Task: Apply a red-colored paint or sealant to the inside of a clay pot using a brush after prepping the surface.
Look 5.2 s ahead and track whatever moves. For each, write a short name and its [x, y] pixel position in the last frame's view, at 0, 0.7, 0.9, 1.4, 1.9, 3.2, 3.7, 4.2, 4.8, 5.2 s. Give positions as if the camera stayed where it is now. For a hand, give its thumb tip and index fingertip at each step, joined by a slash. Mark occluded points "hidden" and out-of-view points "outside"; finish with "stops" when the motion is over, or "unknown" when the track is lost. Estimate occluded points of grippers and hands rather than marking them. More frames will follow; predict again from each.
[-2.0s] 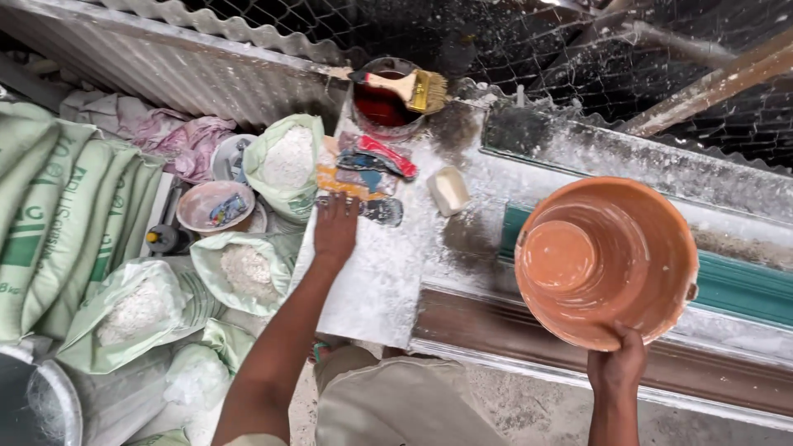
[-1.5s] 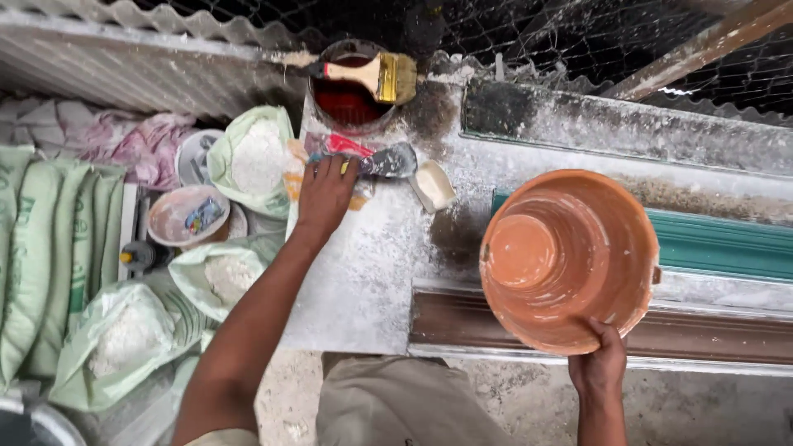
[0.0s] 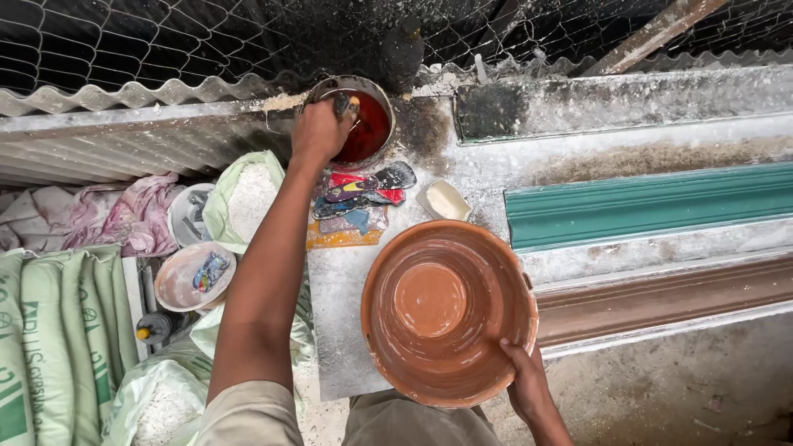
orange clay pot: [449, 312] [400, 312] [368, 317] [338, 366] [326, 359] [348, 350] [338, 346] [340, 338] [335, 331] [337, 343]
wide paintbrush with wooden handle: [348, 109] [247, 137] [167, 260] [283, 301] [338, 321] [351, 331] [329, 330] [327, 364] [328, 381] [357, 369]
left hand: [351, 117]/[340, 112] [233, 150]/[237, 139] [134, 284]/[149, 246] [327, 329]/[315, 321] [332, 319]/[330, 314] [350, 343]/[343, 339] [326, 335]/[324, 330] [338, 368]/[321, 357] [327, 386]/[304, 373] [372, 371]/[354, 358]
right hand: [506, 342]/[503, 320] [462, 328]/[459, 305] [434, 327]/[429, 293] [410, 360]/[379, 332] [402, 364]/[370, 333] [403, 342]/[366, 301] [401, 332]/[369, 294] [401, 327]/[372, 287] [397, 323]/[371, 282] [396, 334]/[361, 281]

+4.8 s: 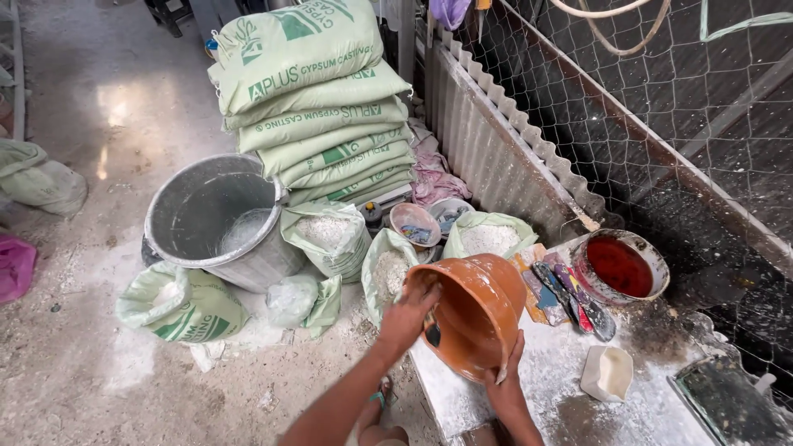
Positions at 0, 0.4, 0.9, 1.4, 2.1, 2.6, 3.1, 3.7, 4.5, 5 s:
wide paintbrush with wooden handle: [430, 320] [454, 338] [479, 317] [472, 324] [426, 316] [431, 314] [471, 312] [464, 311] [438, 312] [458, 339]
left hand: [431, 319]/[439, 296] [465, 349]/[465, 332] [488, 319]/[487, 306] [478, 323]/[479, 308] [432, 324]/[437, 312] [446, 325]/[444, 311] [471, 314]/[478, 299] [464, 320]/[467, 297] [450, 323]/[449, 310] [466, 351]/[468, 337]
right hand: [492, 370]/[526, 330] [500, 364]/[531, 319] [511, 369]/[530, 317] [502, 375]/[527, 326] [494, 384]/[519, 334] [488, 381]/[507, 340] [515, 366]/[536, 311] [509, 374]/[535, 325] [508, 377]/[535, 333] [509, 361]/[540, 326]

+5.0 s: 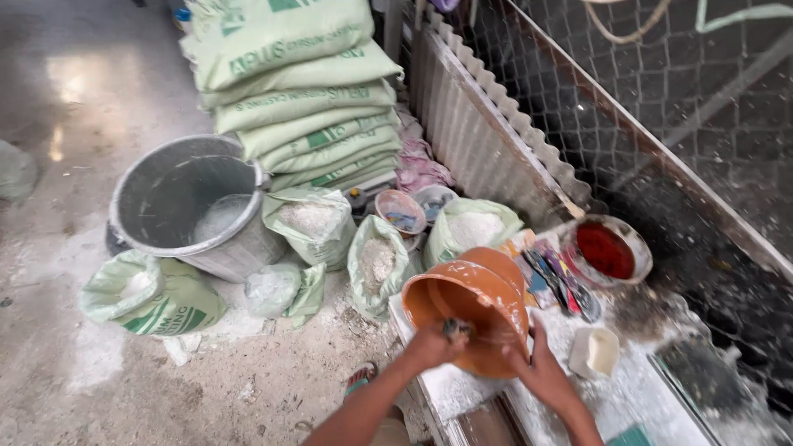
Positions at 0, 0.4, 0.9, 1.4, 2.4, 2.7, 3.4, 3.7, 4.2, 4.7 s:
orange clay pot: [468, 310] [455, 312] [452, 309] [447, 303] [450, 287] [450, 285] [451, 288] [468, 304] [476, 293] [471, 287]
wide paintbrush with wooden handle: [456, 330] [467, 322] [453, 351] [443, 337] [441, 322] [423, 306] [444, 311] [467, 283] [473, 325] [484, 326]
left hand: [465, 341]/[465, 328] [470, 322]/[470, 310] [458, 349]/[458, 338] [452, 341]/[452, 326] [451, 326]/[445, 325] [431, 308]/[431, 298] [459, 327]/[459, 314] [475, 297]/[473, 292] [478, 320]/[478, 324] [475, 320]/[478, 308]
right hand: [507, 351]/[537, 315] [493, 381]/[520, 330] [488, 379]/[518, 332] [481, 366]/[511, 326] [459, 356]/[500, 323] [450, 354]/[496, 329] [458, 344]/[494, 335] [520, 316]/[539, 302] [517, 274]/[517, 257] [502, 264]/[501, 251]

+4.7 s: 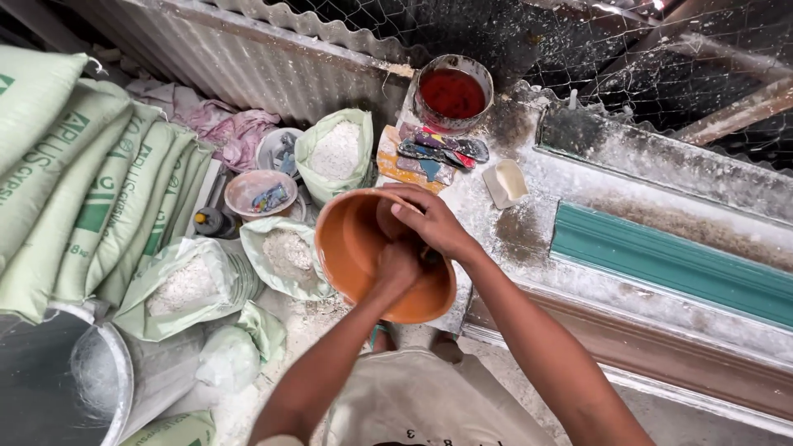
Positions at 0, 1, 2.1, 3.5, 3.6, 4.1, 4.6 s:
orange clay pot: [385, 254] [399, 269] [423, 250] [472, 250] [471, 250] [571, 277] [658, 350]
wide paintbrush with wooden handle: [423, 253] [417, 274] [395, 256] [337, 279] [339, 279] [354, 255] [465, 119]
left hand: [412, 256]/[404, 243] [419, 262]/[420, 258] [414, 260]/[403, 251] [343, 268]/[344, 262] [346, 267]/[347, 263] [372, 256]/[367, 243] [466, 125]/[461, 125]
right hand: [392, 211]/[379, 195] [400, 224]/[385, 213] [470, 223]/[462, 201] [502, 293]/[498, 283] [502, 293]/[496, 283] [581, 319]/[581, 314] [654, 404]/[652, 384]

